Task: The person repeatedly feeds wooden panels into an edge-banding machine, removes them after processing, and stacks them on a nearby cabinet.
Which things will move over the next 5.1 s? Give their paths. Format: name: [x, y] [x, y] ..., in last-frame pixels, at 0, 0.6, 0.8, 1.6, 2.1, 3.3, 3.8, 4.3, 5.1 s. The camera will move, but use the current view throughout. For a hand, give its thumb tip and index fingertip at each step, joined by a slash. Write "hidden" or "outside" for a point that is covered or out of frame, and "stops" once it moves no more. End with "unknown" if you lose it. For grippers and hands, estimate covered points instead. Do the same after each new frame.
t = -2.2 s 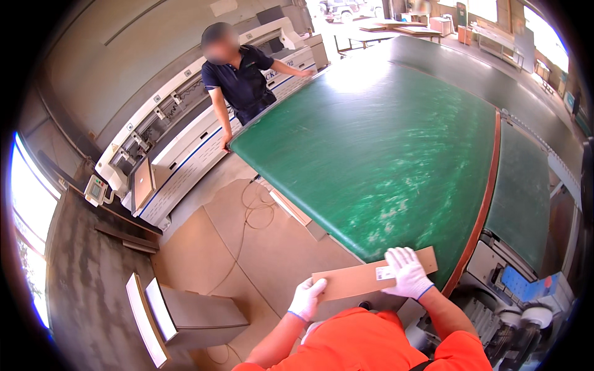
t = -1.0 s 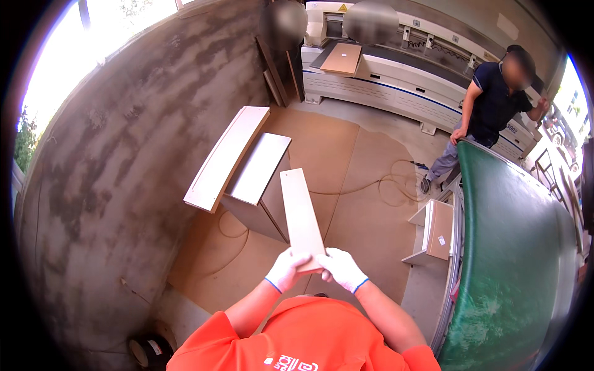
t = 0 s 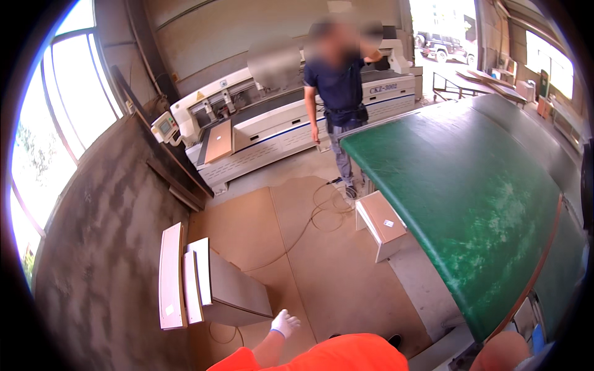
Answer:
narrow wooden panel with label: hidden hidden hidden [520, 323] [491, 303] [311, 285] [248, 291] [192, 287] [188, 283]
left hand: [285, 309]/[286, 318] [335, 336]/[331, 338] [331, 338]/[328, 340] [328, 337]/[322, 335] [404, 307]/[402, 309] [301, 289]/[306, 285] [262, 312]/[265, 308] [194, 313]/[197, 312] [229, 315]/[231, 318]

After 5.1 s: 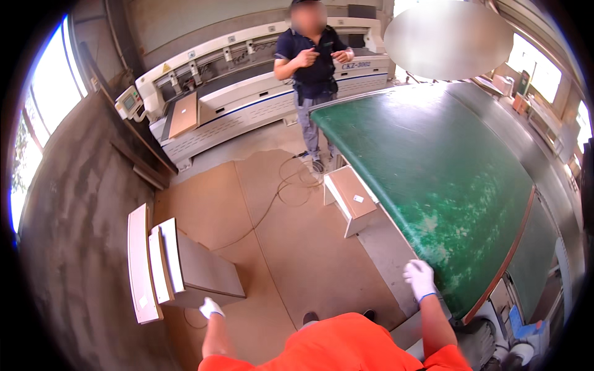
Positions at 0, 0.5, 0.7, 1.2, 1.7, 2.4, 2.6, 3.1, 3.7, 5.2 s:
left hand: [208, 296]/[210, 299] [301, 307]/[296, 308] [291, 297]/[288, 297] [307, 304]/[304, 306] [297, 314]/[294, 311] [308, 310]/[304, 311] [313, 315]/[308, 313] [314, 317]/[310, 313] [309, 315]/[305, 314] [409, 292]/[410, 300]
right hand: [409, 268]/[412, 264] [487, 293]/[502, 288] [473, 304]/[488, 302] [472, 303]/[488, 302] [477, 305]/[492, 305] [477, 306]/[492, 306] [477, 306]/[492, 306] [478, 307]/[493, 306] [479, 304]/[493, 305] [412, 287]/[423, 275]

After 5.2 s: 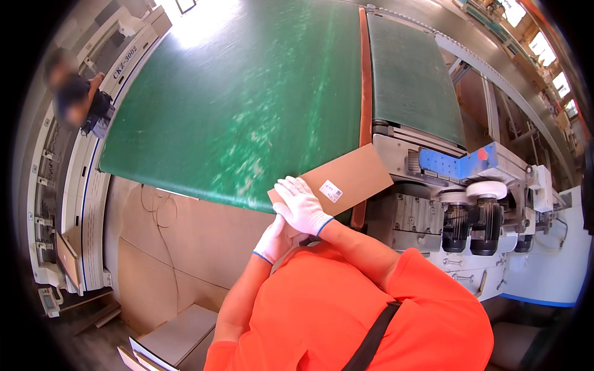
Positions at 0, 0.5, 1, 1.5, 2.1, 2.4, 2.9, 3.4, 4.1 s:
wide wooden panel with label: [332, 185] [273, 215] [163, 250] [149, 260] [154, 243] [182, 210] [175, 190] stops
left hand: [281, 215]/[298, 214] [236, 249]/[241, 243] [154, 280]/[142, 271] [144, 283]/[149, 266] [178, 245]/[184, 239] [190, 254]/[198, 252] [251, 339]/[252, 340] [211, 264]/[214, 264] [246, 267]/[248, 267]
right hand: [277, 209]/[280, 185] [345, 165]/[347, 158] [212, 196]/[204, 189] [184, 246]/[187, 242] [192, 244]/[195, 236] [209, 215]/[213, 212] [206, 198]/[206, 196] [247, 209]/[250, 203] [401, 157]/[414, 144]

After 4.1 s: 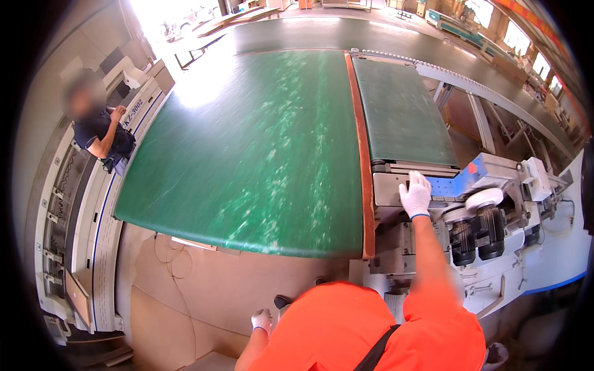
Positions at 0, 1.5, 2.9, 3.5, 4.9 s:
narrow wooden panel with label: hidden [423, 201] [225, 305] outside hidden
left hand: [267, 309]/[270, 309] [269, 313]/[270, 319] [201, 347]/[206, 332] outside [259, 304]/[244, 295]
right hand: [403, 187]/[412, 174] [379, 202]/[395, 179] [243, 246]/[238, 246] [217, 356]/[221, 355] [308, 251]/[313, 242]

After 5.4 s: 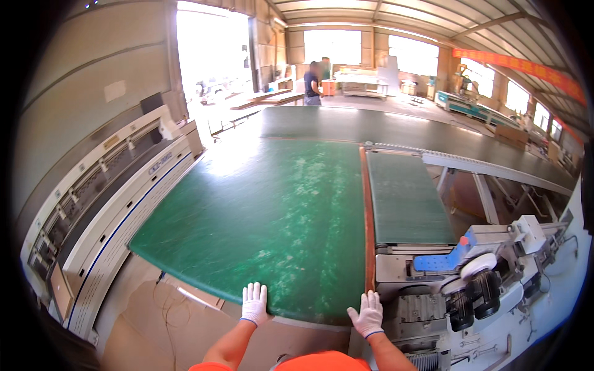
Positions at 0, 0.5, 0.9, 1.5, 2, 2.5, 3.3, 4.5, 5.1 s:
narrow wooden panel with label: hidden hidden hidden hidden hidden hidden [430, 276] [341, 296] [350, 267]
left hand: [272, 316]/[265, 288] [254, 312]/[252, 290] [220, 300]/[213, 278] [207, 289]/[196, 272] [204, 284]/[191, 270] [203, 283]/[190, 271] [198, 283]/[188, 270] [307, 315]/[299, 283] [321, 291]/[312, 271]
right hand: [349, 311]/[365, 295] [356, 311]/[378, 299] [369, 304]/[378, 310] [374, 302]/[377, 314] [374, 302]/[377, 315] [375, 302]/[378, 315] [374, 302]/[382, 307] [299, 303]/[304, 285] [363, 300]/[378, 280]

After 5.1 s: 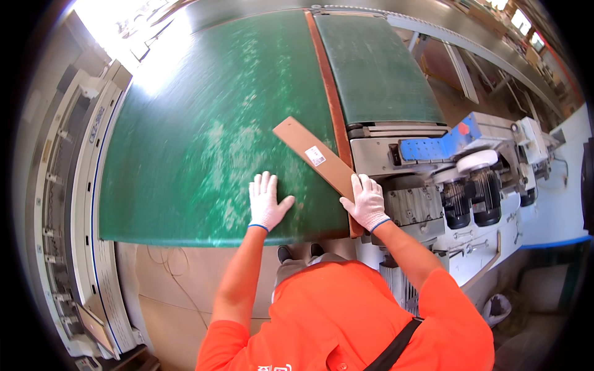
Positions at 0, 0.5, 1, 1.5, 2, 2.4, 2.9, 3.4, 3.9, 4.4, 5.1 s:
narrow wooden panel with label: [318, 159] [222, 236] [187, 346] outside outside stops
narrow wooden panel with label: hidden hidden hidden hidden hidden hidden hidden [402, 184] [402, 184] [371, 199] [240, 291]
left hand: [290, 198]/[273, 176] [216, 231]/[217, 223] [207, 336]/[204, 328] outside outside outside [228, 348]/[220, 349] [252, 258]/[232, 247] [293, 244]/[282, 213] [299, 243]/[302, 241] [229, 312]/[234, 304]
right hand: [343, 200]/[356, 173] [280, 246]/[260, 265] [228, 343]/[205, 330] [239, 352]/[232, 340] [247, 346]/[245, 335] [251, 343]/[250, 333] [259, 283]/[259, 270] [332, 214]/[336, 201] [336, 223]/[348, 195] [311, 228]/[311, 201] [285, 205]/[289, 191]

